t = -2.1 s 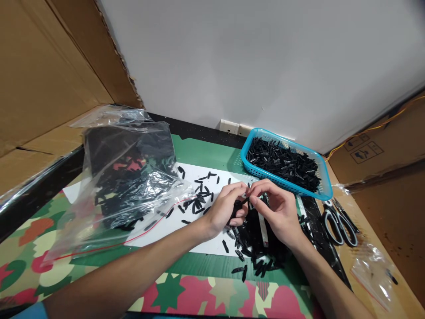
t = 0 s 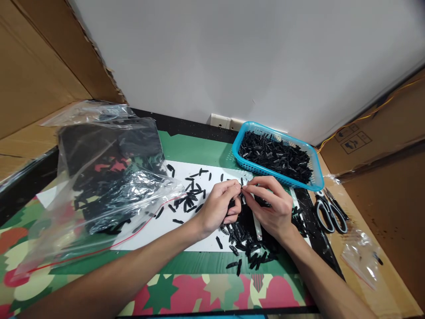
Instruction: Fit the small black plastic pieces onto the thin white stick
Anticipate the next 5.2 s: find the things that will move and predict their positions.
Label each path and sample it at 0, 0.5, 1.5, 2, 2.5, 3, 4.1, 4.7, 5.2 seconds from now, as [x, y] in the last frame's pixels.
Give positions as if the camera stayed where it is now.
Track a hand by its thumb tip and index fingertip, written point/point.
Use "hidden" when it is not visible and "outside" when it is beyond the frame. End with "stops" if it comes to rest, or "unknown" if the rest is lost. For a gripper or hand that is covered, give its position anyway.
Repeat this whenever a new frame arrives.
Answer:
left hand: [244, 183]/[239, 196] [244, 184]/[238, 197] [242, 181]/[236, 194] [242, 180]/[236, 197] [240, 182]/[237, 197] [233, 178]/[239, 192] [240, 181]/[236, 191] [245, 184]/[240, 192] [241, 178]/[237, 189]
right hand: [249, 192]/[241, 192] [248, 193]/[242, 194] [255, 182]/[253, 184] [250, 187]/[247, 190] [253, 186]/[250, 188] [247, 196]/[244, 189] [251, 182]/[246, 182] [248, 181]/[245, 181] [248, 180]/[244, 180]

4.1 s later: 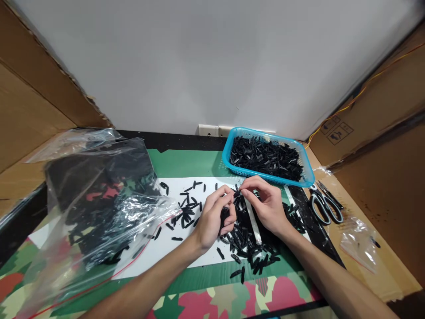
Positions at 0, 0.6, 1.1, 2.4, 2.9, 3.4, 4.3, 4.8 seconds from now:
left hand: [234, 191]/[231, 201] [238, 193]/[235, 201] [234, 188]/[232, 199] [224, 183]/[231, 198] [232, 187]/[233, 194] [238, 191]/[236, 203] [240, 194]/[240, 204] [234, 189]/[239, 202]
right hand: [244, 190]/[240, 191] [242, 190]/[239, 189] [242, 189]/[237, 188] [259, 174]/[266, 157] [230, 210]/[228, 213] [244, 188]/[242, 189] [245, 190]/[243, 194] [264, 179]/[265, 181]

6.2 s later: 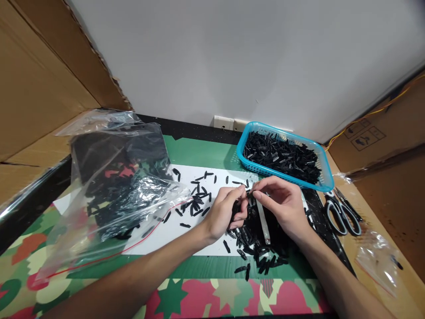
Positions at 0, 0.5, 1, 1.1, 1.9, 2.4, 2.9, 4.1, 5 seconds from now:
small black plastic piece: [249, 191] [247, 191] [247, 190] [247, 189] [248, 191] [247, 191] [249, 191] [250, 189] [259, 180]
left hand: [247, 185]/[243, 203] [246, 187]/[242, 202] [245, 187]/[243, 197] stops
right hand: [253, 194]/[254, 193] [250, 193]/[252, 192] [251, 193]/[251, 190] [251, 194]/[251, 190] [253, 193]/[251, 187] [251, 192]/[249, 191] [254, 192]/[252, 191] [256, 190]/[254, 189] [267, 182]/[265, 182]

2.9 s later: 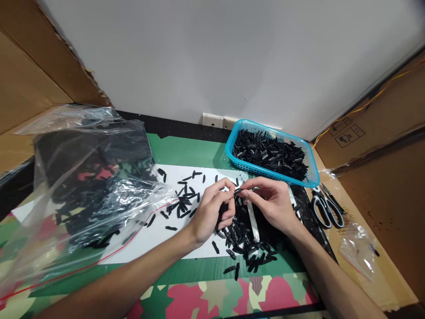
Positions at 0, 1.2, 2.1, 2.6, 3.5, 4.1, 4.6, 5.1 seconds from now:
small black plastic piece: [237, 191] [239, 190] [247, 180] hidden hidden hidden hidden hidden
left hand: [235, 189]/[233, 195] [233, 181]/[237, 194] [234, 183]/[234, 196] [228, 179]/[238, 191] [233, 181]/[237, 193] [236, 183]/[235, 200] [241, 188]/[237, 202] [242, 188]/[238, 204]
right hand: [243, 193]/[241, 191] [244, 190]/[243, 190] [256, 181]/[254, 182] [249, 187]/[244, 184] [246, 190]/[242, 193] [242, 191]/[239, 190] [242, 191]/[238, 191] [243, 191]/[241, 194]

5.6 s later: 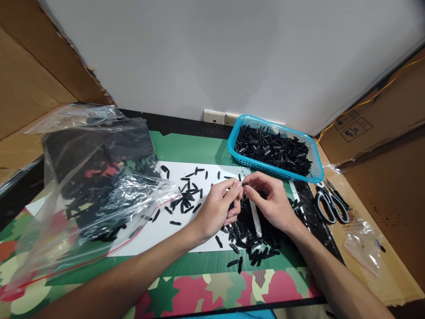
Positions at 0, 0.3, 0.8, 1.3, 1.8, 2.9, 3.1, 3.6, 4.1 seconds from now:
right hand: [243, 186]/[241, 187] [246, 185]/[244, 185] [246, 185]/[243, 183] [246, 184]/[243, 182] [246, 186]/[242, 183] [246, 183]/[245, 184] [250, 184]/[248, 186] [274, 167]/[273, 167] [248, 185]/[246, 188]

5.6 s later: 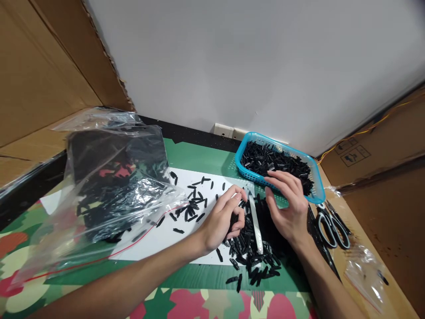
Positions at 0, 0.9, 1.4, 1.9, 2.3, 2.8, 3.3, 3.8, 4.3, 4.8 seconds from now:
left hand: [243, 191]/[244, 201] [241, 189]/[249, 193] [243, 192]/[250, 196] [246, 193]/[244, 204] [246, 194]/[244, 209] [245, 193]/[243, 209] [246, 193]/[243, 211] [247, 194]/[247, 210] [242, 190]/[246, 203] [239, 189]/[250, 193]
right hand: [269, 190]/[263, 180] [241, 219]/[239, 219] [242, 222]/[239, 223] [253, 201]/[252, 203] [253, 197]/[252, 200] [253, 199]/[252, 202] [253, 197]/[251, 204] [275, 179]/[274, 171] [252, 200]/[245, 198] [238, 213]/[236, 210]

